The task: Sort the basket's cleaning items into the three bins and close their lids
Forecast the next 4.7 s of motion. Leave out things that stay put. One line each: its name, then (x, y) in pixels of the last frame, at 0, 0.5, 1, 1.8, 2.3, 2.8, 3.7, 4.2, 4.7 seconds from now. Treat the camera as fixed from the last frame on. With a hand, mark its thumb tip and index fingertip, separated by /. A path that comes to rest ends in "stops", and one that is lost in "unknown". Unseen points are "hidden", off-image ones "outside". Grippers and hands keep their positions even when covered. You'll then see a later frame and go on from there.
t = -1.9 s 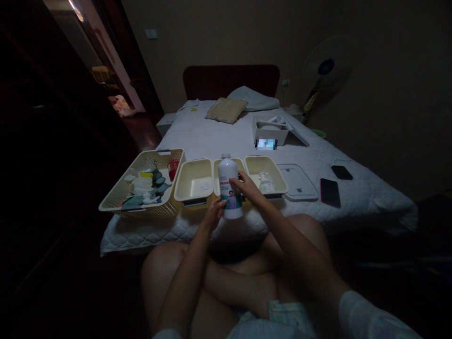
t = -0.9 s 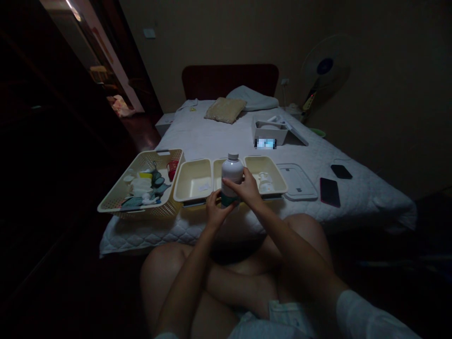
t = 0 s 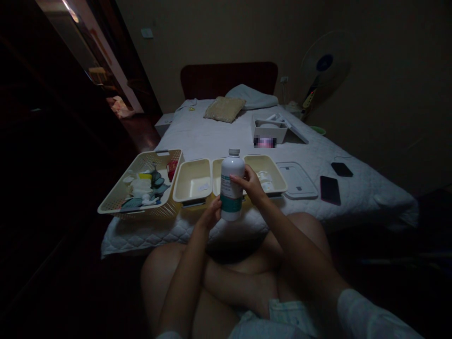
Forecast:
white bottle with teal label: (232, 186) (229, 188) (228, 183) (235, 183) (236, 182) (232, 184) (222, 190) (221, 194) (226, 194)
left hand: (221, 201)/(231, 195) (222, 206)/(230, 199) (226, 201)/(227, 194) (239, 204)/(227, 198) (237, 205)/(224, 189) (236, 203)/(225, 191) (218, 197)/(221, 191) (214, 199)/(221, 195) (218, 199)/(225, 195)
right hand: (230, 176)/(234, 169) (228, 181)/(228, 170) (232, 174)/(233, 168) (230, 179)/(240, 173) (229, 180)/(243, 173) (222, 186)/(238, 176) (227, 177)/(229, 172) (219, 178)/(222, 176) (224, 181)/(230, 176)

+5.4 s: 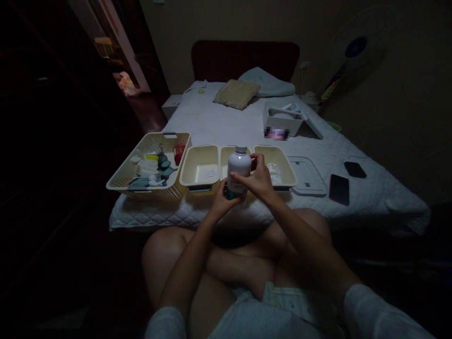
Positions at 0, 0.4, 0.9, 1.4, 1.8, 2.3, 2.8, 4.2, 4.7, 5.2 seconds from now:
white bottle with teal label: (238, 172) (233, 177) (239, 182) (247, 180) (246, 181) (244, 182) (243, 181) (282, 160) (267, 167) (265, 170)
left hand: (243, 196)/(233, 178) (237, 191)/(233, 182) (240, 196)/(238, 186) (242, 199)/(242, 184) (240, 200)/(241, 186) (243, 201)/(239, 188) (241, 200)/(237, 187) (275, 186)/(272, 189) stops
right hand: (233, 174)/(248, 157) (239, 165)/(245, 156) (240, 165)/(242, 161) (251, 161)/(252, 161) (252, 162)/(252, 163) (250, 164)/(248, 167) (244, 174)/(244, 171) (277, 152)/(281, 153) (260, 162)/(267, 166) (260, 167)/(265, 166)

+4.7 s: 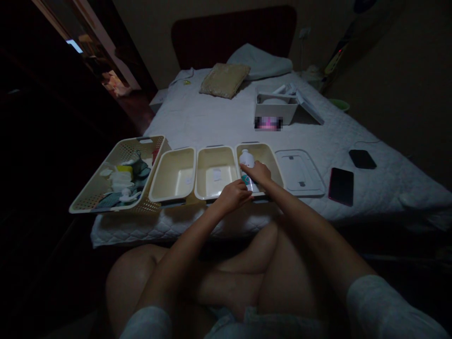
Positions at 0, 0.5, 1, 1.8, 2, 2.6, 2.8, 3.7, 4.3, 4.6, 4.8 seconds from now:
white bottle with teal label: (249, 170) (249, 173) (248, 172) (242, 175) stops
white spray trigger head with tube: hidden hidden hidden hidden hidden hidden hidden (122, 196) (117, 193) (117, 191) (114, 189)
left hand: (253, 198)/(252, 200) (253, 198)/(250, 198) (253, 199)/(250, 200) (200, 185)/(203, 185) (156, 184)/(161, 182) (114, 193)/(119, 188) (103, 193)/(107, 188) (110, 195)/(111, 188) stops
right hand: (242, 165)/(252, 168) (243, 170)/(251, 167) (243, 170)/(251, 168) (234, 162)/(236, 158) (208, 163)/(210, 157) (143, 184)/(143, 177) (128, 188)/(129, 181) (119, 209)/(127, 197) (121, 199)/(124, 192) (119, 193)/(121, 189) (114, 193)/(116, 190)

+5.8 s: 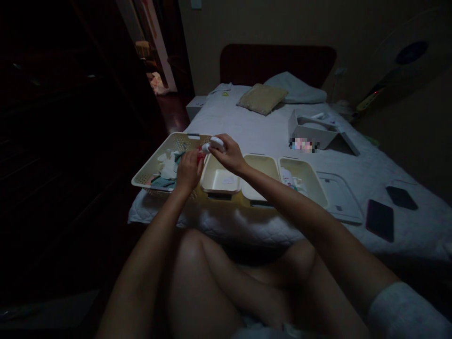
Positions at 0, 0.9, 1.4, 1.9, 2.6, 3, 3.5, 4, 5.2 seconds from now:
white spray trigger head with tube: (213, 144) (289, 173) (285, 172) (289, 170) (290, 176) (298, 174) (305, 175) (306, 176) (318, 176)
left hand: (202, 160)/(201, 152) (279, 198)/(276, 196) (273, 193)/(270, 191) (279, 189)/(276, 189) (284, 194)/(282, 196) (287, 205)/(281, 201) (274, 209)/(274, 206) (270, 203)/(273, 201) (277, 186)/(275, 189)
right hand: (209, 148)/(209, 142) (291, 176)/(286, 173) (288, 182)/(282, 170) (295, 179)/(291, 170) (293, 179)/(286, 177) (298, 182)/(293, 181) (308, 181)/(308, 177) (308, 184)/(304, 182) (317, 183)/(314, 180)

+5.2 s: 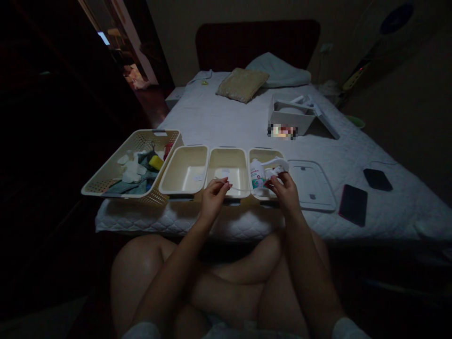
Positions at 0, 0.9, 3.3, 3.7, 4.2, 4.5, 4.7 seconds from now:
white spray trigger head with tube: (274, 169) (288, 170) (268, 170) (268, 168) (267, 176) (266, 181) (266, 181)
left hand: (230, 184)/(231, 186) (266, 188)/(265, 190) unknown
right hand: (273, 176)/(273, 173) (288, 176)/(288, 172) (271, 170)/(269, 171) (272, 169)/(270, 168) (249, 171)/(250, 168) (207, 172)/(210, 167) (176, 178)/(180, 172)

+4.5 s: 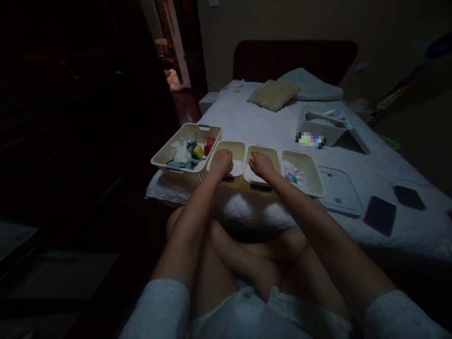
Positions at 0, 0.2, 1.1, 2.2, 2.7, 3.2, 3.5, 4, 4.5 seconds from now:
yellow and green sponge: (198, 152) (198, 152) (198, 152) (198, 152) hidden hidden hidden (196, 149) (222, 140)
left hand: (230, 161)/(230, 158) (203, 162)/(203, 159) (178, 162)/(175, 153) (181, 158)/(178, 156) (182, 157)/(177, 155) (183, 157)/(178, 155) (182, 157)/(178, 155) (181, 156)/(177, 153) (196, 147)/(195, 144)
right hand: (251, 161)/(252, 157) (226, 162)/(227, 158) (197, 159)/(197, 158) (197, 154)/(198, 153) (193, 148)/(194, 145) (195, 151)/(195, 149) (194, 152)/(194, 150) (196, 151)/(194, 146) (222, 146)/(221, 135)

